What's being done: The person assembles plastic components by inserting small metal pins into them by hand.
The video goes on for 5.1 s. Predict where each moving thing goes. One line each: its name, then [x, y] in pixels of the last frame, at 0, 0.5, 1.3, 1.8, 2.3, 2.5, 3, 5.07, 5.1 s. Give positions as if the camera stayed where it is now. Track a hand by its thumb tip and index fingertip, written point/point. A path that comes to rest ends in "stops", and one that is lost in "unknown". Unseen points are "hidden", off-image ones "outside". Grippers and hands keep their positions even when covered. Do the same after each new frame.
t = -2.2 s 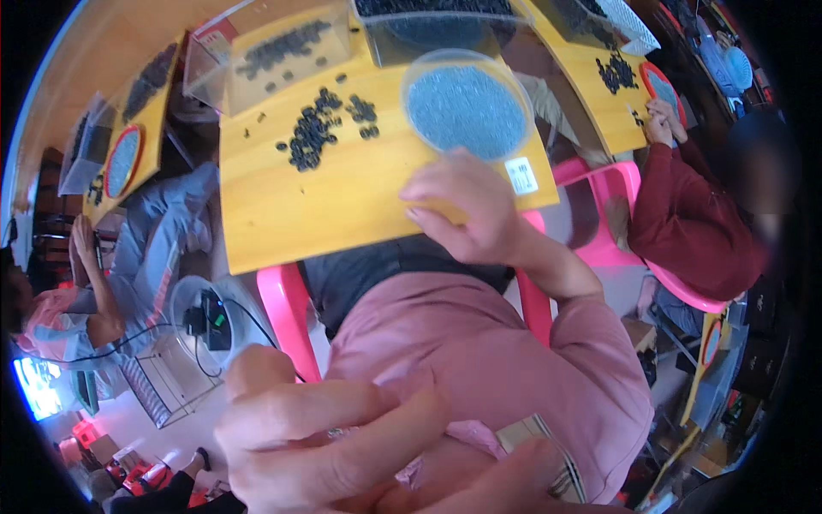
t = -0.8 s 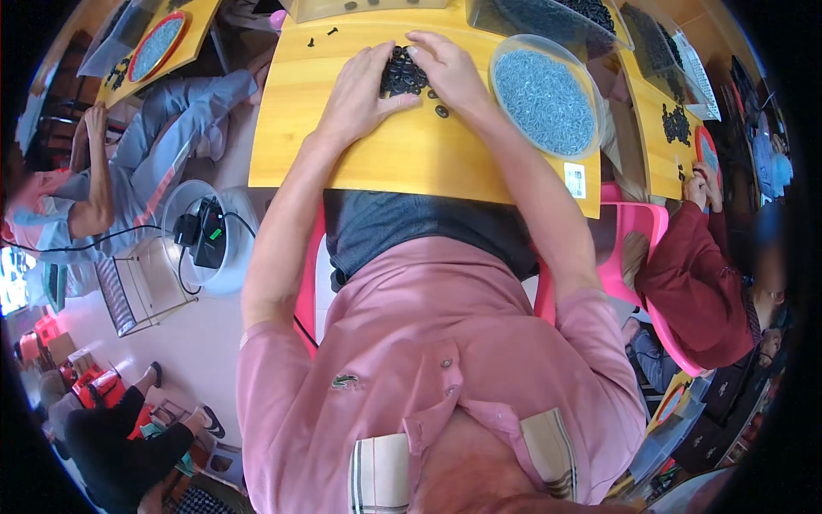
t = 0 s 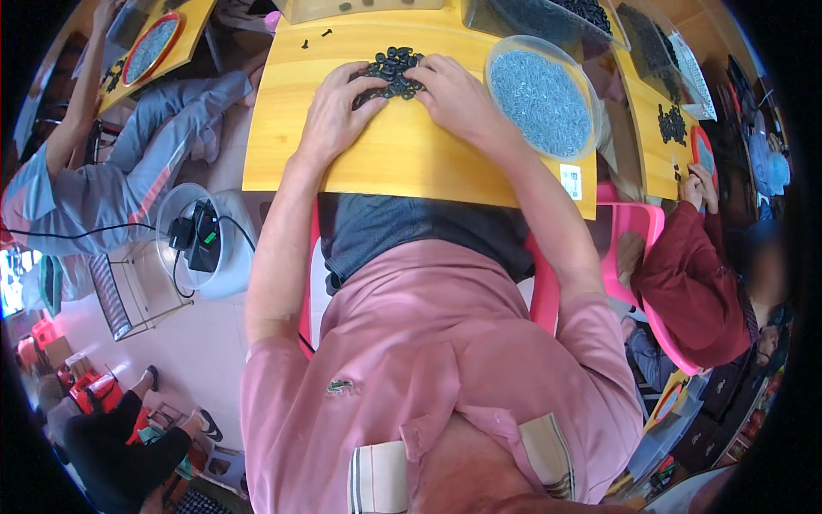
small black plastic plunger: hidden hidden [394, 99] [405, 93] [431, 115] [423, 123] [407, 115] [417, 119] [417, 119]
left hand: [382, 102]/[380, 80] [382, 105]/[379, 85] [384, 105]/[380, 88] [394, 102]/[393, 84] [422, 115]/[425, 111] [421, 122]/[416, 116] [407, 118]/[403, 106] [416, 123]/[415, 109] [416, 123]/[416, 109]
right hand: [424, 89]/[415, 75] [424, 95]/[418, 83] [408, 101]/[407, 91] [415, 97]/[419, 92] [435, 115]/[435, 107] [433, 126]/[431, 114] [482, 94]/[479, 85] [540, 68]/[533, 59] [539, 68]/[535, 60]

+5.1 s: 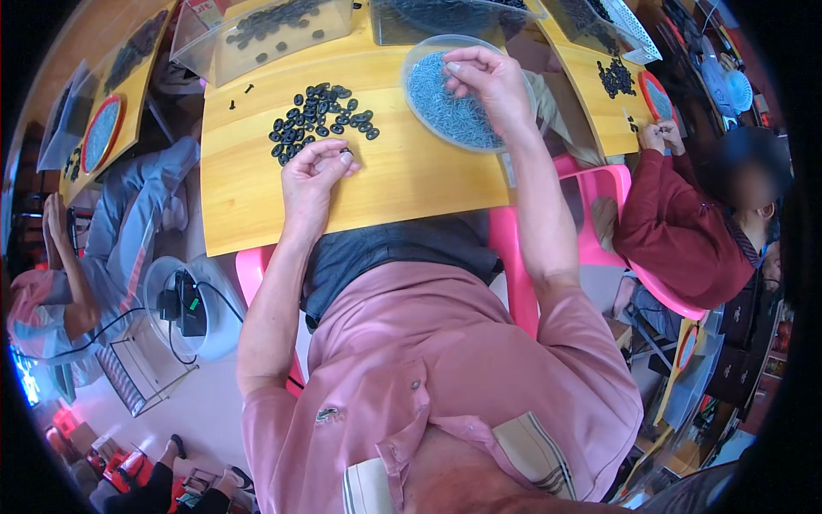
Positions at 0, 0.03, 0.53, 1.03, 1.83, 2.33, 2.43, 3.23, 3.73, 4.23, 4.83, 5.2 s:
small black plastic plunger: [347, 153] [347, 153] [346, 153] [347, 152] [346, 149] [350, 150] [351, 149] [355, 152] [353, 149] [356, 152] [329, 142] [331, 142]
small metal pin: hidden hidden hidden [468, 71] [399, 106] [358, 142] [354, 146] [358, 150] [356, 147] [357, 150] [332, 141] [334, 142]
left hand: [347, 157]/[343, 143] [347, 157]/[344, 144] [347, 159]/[344, 145] [348, 158]/[345, 145] [347, 154]/[343, 142] [349, 154]/[347, 141] [349, 154]/[348, 141] [352, 154]/[350, 144] [349, 153]/[349, 141] [353, 155]/[352, 143] [324, 144]/[321, 135] [328, 147]/[324, 136]
right hand: [453, 66]/[446, 59] [453, 67]/[448, 59] [476, 82]/[480, 77] [471, 71]/[467, 68] [409, 102]/[401, 98] [364, 141]/[361, 138] [362, 143]/[359, 140] [362, 144]/[365, 143] [366, 137]/[365, 136] [363, 146]/[366, 144] [391, 111]/[388, 108] [379, 135]/[377, 131]

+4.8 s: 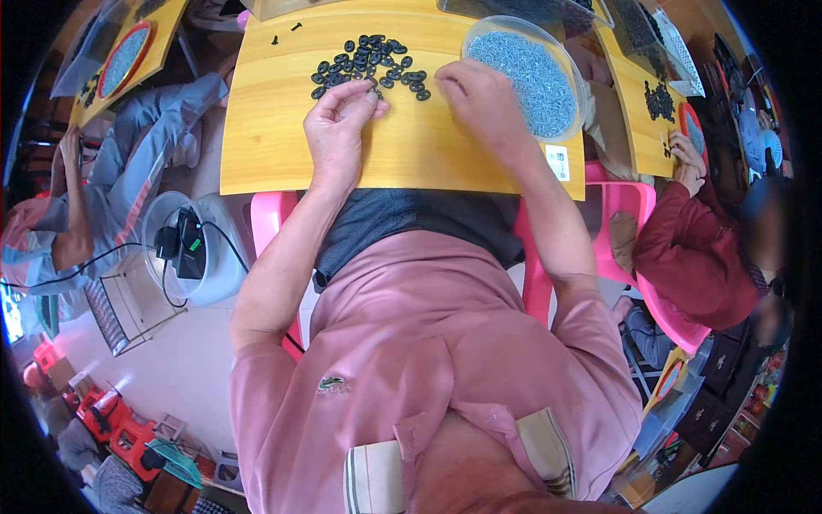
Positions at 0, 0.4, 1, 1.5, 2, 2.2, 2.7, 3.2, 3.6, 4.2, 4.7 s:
small black plastic plunger: [376, 94] [379, 95] [387, 98] [389, 100] [390, 101] [393, 102] [396, 104] [395, 103] [393, 104] [397, 117] [396, 123]
small metal pin: [380, 94] [383, 95] [390, 98] [393, 100] [394, 101] [397, 102] hidden hidden hidden hidden hidden
black oval plastic housing: [423, 95] [420, 100] [420, 107] [407, 97] [406, 95] [404, 96] [401, 99] [400, 99] [398, 101] [402, 115] [400, 123]
left hand: [371, 95]/[369, 85] [375, 98]/[372, 87] [382, 102]/[382, 91] [386, 105]/[385, 93] [391, 105]/[389, 93] [391, 105]/[390, 94] [393, 106]/[393, 95] [390, 105]/[391, 95] [390, 106]/[388, 96] [411, 127]/[403, 105] [412, 131]/[400, 117]
right hand: [449, 76]/[444, 73] [429, 98]/[426, 93] [426, 109]/[426, 99] [418, 98]/[409, 94] [418, 96]/[409, 91] [417, 97]/[408, 91] [411, 101]/[405, 94] [412, 100]/[407, 95] [411, 102]/[405, 96] [409, 110]/[414, 105] [408, 118]/[415, 114]

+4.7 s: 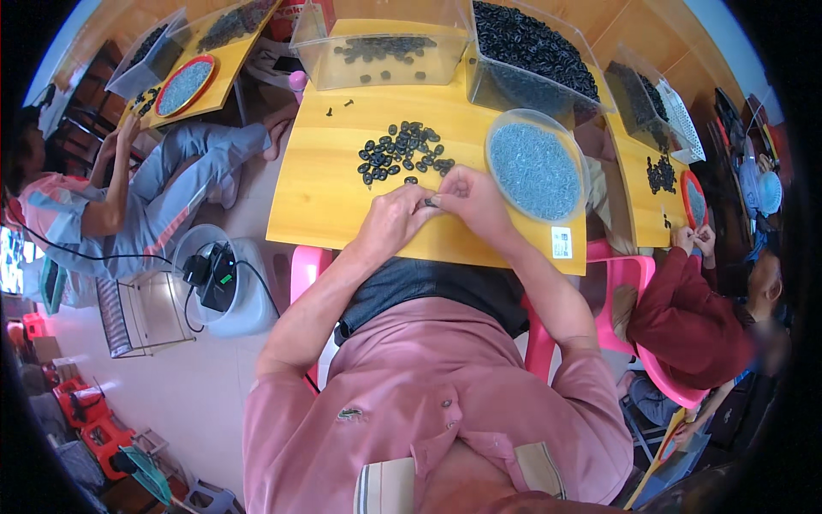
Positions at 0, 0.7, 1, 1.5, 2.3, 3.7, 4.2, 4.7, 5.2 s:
left hand: [439, 210]/[431, 197] [438, 209]/[433, 193] [438, 207]/[431, 195] [440, 205]/[433, 191] [436, 206]/[432, 194] [388, 150]/[389, 168] [399, 156]/[400, 172] [408, 162]/[408, 166] [417, 181]/[417, 171]
right hand: [437, 198]/[443, 195] [436, 198]/[443, 193] [437, 199]/[443, 194] [442, 194]/[441, 188] [440, 195]/[439, 188] [447, 146]/[443, 144] [442, 152]/[440, 152] [436, 161]/[438, 156] [433, 176]/[430, 169]

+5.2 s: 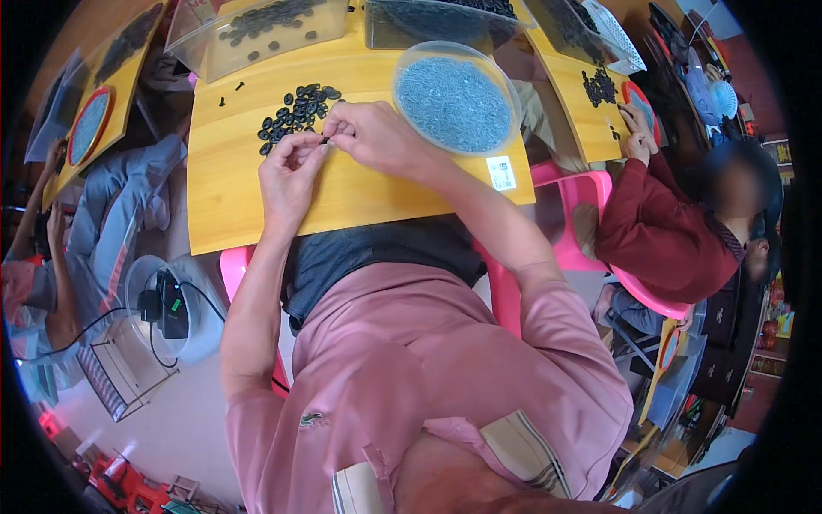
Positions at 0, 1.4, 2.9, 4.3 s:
small metal pin: hidden hidden [457, 66] [335, 142]
right hand: [337, 137]/[334, 131] [474, 73]/[468, 68] [459, 70]/[458, 59] [342, 141]/[340, 134]

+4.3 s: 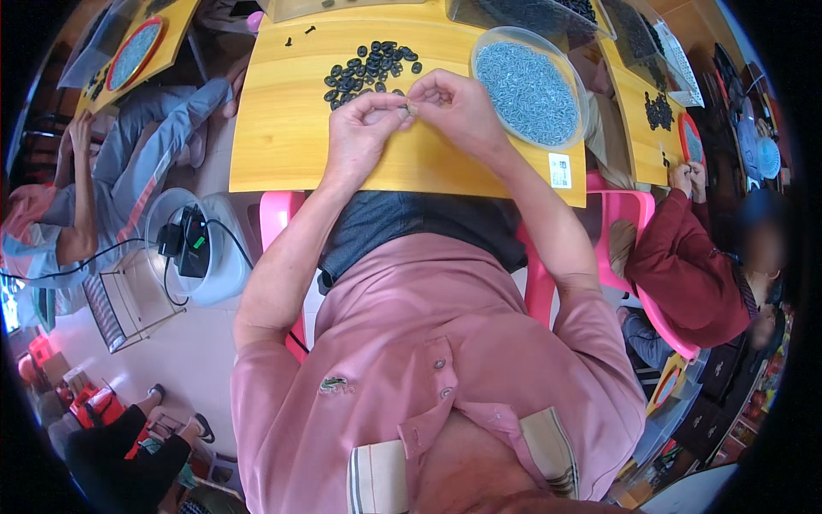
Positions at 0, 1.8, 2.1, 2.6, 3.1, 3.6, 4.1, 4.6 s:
small black plastic plunger: [405, 108] [390, 96] [392, 98] [395, 99] [399, 100] stops
black oval plastic housing: hidden [425, 109] [415, 99] [412, 98] stops
left hand: [403, 112]/[404, 100] [388, 101]/[388, 89] [391, 102]/[391, 91] unknown
right hand: [415, 103]/[413, 96] [432, 111]/[430, 100] [424, 101]/[415, 98] [423, 97]/[411, 92] [418, 100]/[410, 90] stops

